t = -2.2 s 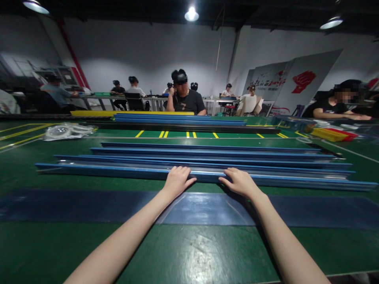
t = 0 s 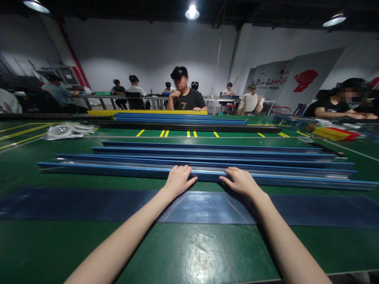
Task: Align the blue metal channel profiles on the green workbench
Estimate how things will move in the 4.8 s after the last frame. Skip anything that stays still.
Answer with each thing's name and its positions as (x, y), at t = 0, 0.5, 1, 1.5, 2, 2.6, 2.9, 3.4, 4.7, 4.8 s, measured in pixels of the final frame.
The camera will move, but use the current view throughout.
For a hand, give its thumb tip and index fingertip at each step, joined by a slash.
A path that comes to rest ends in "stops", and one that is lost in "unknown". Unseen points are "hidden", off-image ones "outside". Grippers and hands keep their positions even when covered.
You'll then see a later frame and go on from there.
long blue metal channel profile: (205, 174) (205, 174) (205, 174) (205, 174) (205, 174) (205, 174) (205, 174) (206, 173) (211, 174) (217, 174)
right hand: (221, 177)/(225, 177) (221, 177)/(226, 178) (221, 177)/(226, 178) (221, 177)/(223, 175) (219, 178)/(218, 174) (215, 176)/(216, 172) (214, 175)/(216, 176) (214, 174)/(217, 177) (221, 174)/(222, 176) (226, 174)/(227, 176)

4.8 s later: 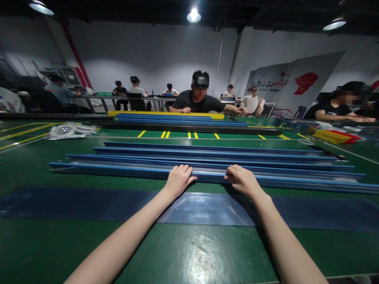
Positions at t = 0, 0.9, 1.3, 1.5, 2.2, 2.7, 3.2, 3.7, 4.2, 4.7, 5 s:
long blue metal channel profile: (217, 176) (225, 176) (225, 176) (225, 176) (224, 176) (224, 176) (224, 176) (241, 177) stops
right hand: (226, 175)/(227, 178) (235, 176)/(237, 178) (235, 176)/(237, 178) (235, 176)/(237, 179) (232, 177)/(235, 177) (213, 179)/(216, 176) (214, 176)/(216, 177) (229, 177)/(231, 178) (228, 178)/(232, 177) (219, 177)/(225, 177) (219, 177)/(224, 178)

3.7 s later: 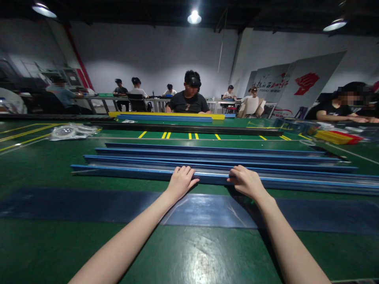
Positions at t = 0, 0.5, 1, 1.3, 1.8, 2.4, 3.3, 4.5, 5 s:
right hand: (230, 178)/(232, 179) (229, 179)/(233, 178) (220, 178)/(226, 178) (220, 178)/(225, 179) (220, 178)/(224, 179) (220, 178)/(223, 179) (220, 178)/(224, 180) (218, 179)/(221, 179) (220, 177)/(224, 180)

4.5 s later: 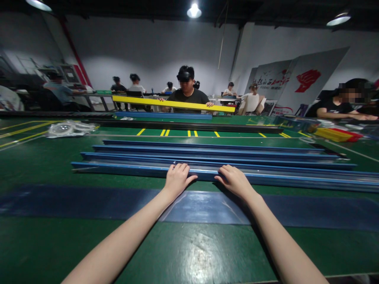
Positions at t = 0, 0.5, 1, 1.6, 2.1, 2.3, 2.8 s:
long blue metal channel profile: (242, 176) (242, 177) (251, 177) stops
right hand: (217, 176)/(220, 176) (219, 174)/(223, 177) (227, 175)/(231, 178) (220, 177)/(224, 177) stops

